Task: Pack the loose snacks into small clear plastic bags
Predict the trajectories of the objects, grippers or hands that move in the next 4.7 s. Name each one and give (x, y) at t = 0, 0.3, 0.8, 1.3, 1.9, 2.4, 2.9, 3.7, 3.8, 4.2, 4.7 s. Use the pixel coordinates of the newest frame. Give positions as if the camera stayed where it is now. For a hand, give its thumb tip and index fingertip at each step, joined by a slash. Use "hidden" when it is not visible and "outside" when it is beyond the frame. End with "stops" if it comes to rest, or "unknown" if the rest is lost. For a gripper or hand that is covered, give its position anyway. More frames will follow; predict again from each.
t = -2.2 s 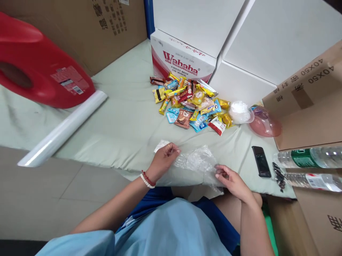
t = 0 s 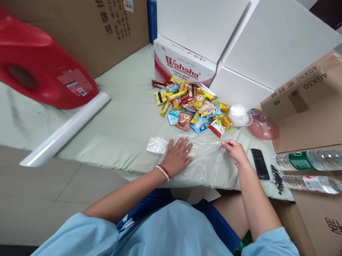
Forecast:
clear plastic bag: (203, 161) (200, 160) (194, 160) stops
brown snack packet: (184, 120) (184, 120) (184, 120) (185, 120) (194, 156) (195, 154) stops
light blue snack packet: (200, 126) (200, 126) (200, 126) (200, 126) (200, 126) (200, 126) (198, 125) (198, 155) (198, 153) (201, 153) (201, 157)
left hand: (192, 158)/(193, 145) (193, 156)/(192, 142) (188, 147)/(186, 136) (189, 150)/(185, 136) (185, 146)/(185, 136) (183, 146)/(184, 136) (183, 146)/(184, 136) (184, 148)/(184, 136) (184, 151)/(185, 137) (184, 169)/(188, 149) (169, 170)/(181, 159)
right hand: (220, 142)/(221, 144) (216, 150)/(214, 144) (212, 166)/(207, 163) (185, 119)/(184, 117) (200, 162)/(198, 151) (200, 151)/(197, 146) (201, 126)/(205, 126) (209, 157)/(202, 153) (210, 155)/(201, 152) (203, 157)/(199, 149) (209, 184)/(207, 166)

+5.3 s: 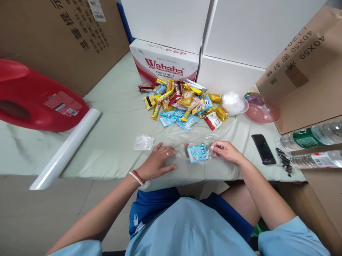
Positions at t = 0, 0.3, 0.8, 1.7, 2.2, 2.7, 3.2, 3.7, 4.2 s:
light blue snack packet: (198, 153) (200, 150) (202, 151) (191, 154) (195, 156) (198, 155) (198, 160) (191, 150) hidden
left hand: (175, 163)/(176, 158) (168, 147)/(165, 154) (190, 178)/(198, 169) (165, 145)/(163, 145) (189, 159)/(197, 151) (194, 154)/(197, 150) (194, 154)/(196, 155) (178, 137)/(174, 137) (196, 155)/(198, 156)
right hand: (210, 147)/(212, 152) (210, 147)/(217, 155) (206, 151)/(200, 144) (195, 147)/(196, 150) (195, 148)/(196, 151) (198, 141)/(200, 137) (195, 147)/(196, 149) (192, 160)/(181, 156) (196, 158)/(193, 150)

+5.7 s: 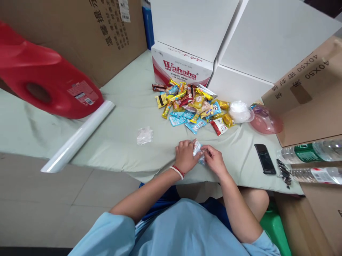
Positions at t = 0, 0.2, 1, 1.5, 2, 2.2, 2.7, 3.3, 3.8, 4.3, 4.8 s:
clear plastic bag: (199, 151) (205, 152) (273, 116) hidden hidden hidden hidden hidden hidden hidden hidden
clear plastic bag: (145, 135) (145, 135) (145, 135) (145, 135) (144, 136) (174, 143) (195, 159) (193, 158) (197, 154) (203, 155) (198, 162)
left hand: (199, 151)/(193, 143) (203, 151)/(203, 143) (175, 153)/(179, 150) (179, 154)/(182, 152) (145, 138)/(145, 137) (169, 149)/(173, 150) (188, 162)/(185, 160) (192, 161)/(187, 162) (183, 154)/(179, 147) (197, 162)/(196, 164) (180, 151)/(175, 151)
right hand: (203, 151)/(200, 150) (211, 149)/(205, 151) (281, 109)/(275, 111) (264, 108)/(262, 108) (211, 150)/(210, 150) (196, 155)/(196, 151) (196, 157)/(196, 155) (195, 162)/(197, 163) (210, 155)/(210, 157) (208, 156)/(204, 157) (208, 160)/(212, 164)

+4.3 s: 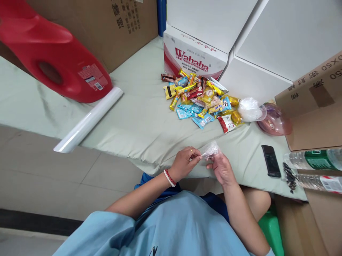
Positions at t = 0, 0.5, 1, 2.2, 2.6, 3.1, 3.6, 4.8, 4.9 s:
clear plastic bag: (209, 151) (203, 157) (210, 160) (205, 142) (209, 140) (205, 141) (202, 148) (190, 140) (190, 141)
left hand: (202, 157)/(201, 159) (186, 144)/(181, 144) (207, 150)/(199, 152) (214, 154)/(209, 152) (213, 148)/(209, 152) (193, 137)/(189, 141) (194, 145)/(189, 145) unknown
right hand: (214, 152)/(210, 153) (214, 156)/(217, 161) (214, 160)/(214, 158) (210, 167)/(200, 166) (213, 166)/(207, 160) (218, 152)/(219, 153) (220, 160)/(221, 161) (219, 138)/(217, 143) (222, 137)/(219, 141)

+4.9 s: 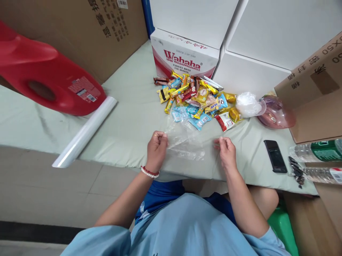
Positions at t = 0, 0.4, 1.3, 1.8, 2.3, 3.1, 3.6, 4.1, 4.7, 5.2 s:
clear plastic bag: (186, 144) (188, 143) (195, 152) (193, 156) stops
pink snack packet: hidden hidden hidden hidden (204, 105) (193, 141) (197, 145) (197, 145) (193, 153) (206, 146)
golden yellow snack packet: (202, 95) (202, 95) (202, 95) (202, 95) (212, 116) (204, 155) (208, 155) (214, 151) (195, 146) (215, 141)
left hand: (168, 134)/(167, 139) (167, 137)/(165, 141) (185, 144)/(185, 138) (187, 149)/(186, 135) (187, 149)/(186, 135) (188, 149)/(185, 134) (184, 150)/(182, 138) (182, 159)/(181, 142) (175, 155)/(179, 143) (180, 160)/(177, 144)
right hand: (220, 137)/(218, 141) (201, 127)/(203, 129) (213, 161)/(215, 153) (214, 109)/(213, 100) (222, 107)/(221, 108) (195, 141)/(192, 136) (213, 161)/(208, 151) (214, 160)/(216, 154) (201, 154)/(198, 144) (215, 150)/(216, 142)

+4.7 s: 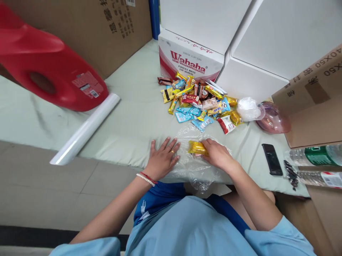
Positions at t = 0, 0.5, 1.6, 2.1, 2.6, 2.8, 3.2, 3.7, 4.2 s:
clear plastic bag: (198, 159) (198, 159) (198, 159) (198, 158) (200, 151) (202, 150) (199, 149) (198, 149) (192, 152)
pink snack packet: (198, 154) (210, 147) hidden hidden hidden hidden hidden hidden hidden
golden yellow snack packet: (197, 148) (217, 144) (197, 153) (197, 153) (197, 153) (197, 153) (203, 154) (203, 154) (197, 154)
left hand: (178, 156)/(181, 145) (182, 162)/(180, 145) (159, 178)/(179, 172) (169, 170)/(174, 172) (163, 129)/(158, 124) (171, 152)/(176, 148) (197, 154)/(202, 151) (198, 156)/(203, 154) (193, 153)/(197, 153)
right hand: (203, 155)/(200, 146) (217, 152)/(218, 145) (208, 164)/(205, 145) (220, 179)/(216, 177) (221, 151)/(223, 161) (225, 145)/(224, 146) (196, 139)/(195, 134) (197, 140)/(199, 138) (203, 152)/(195, 149)

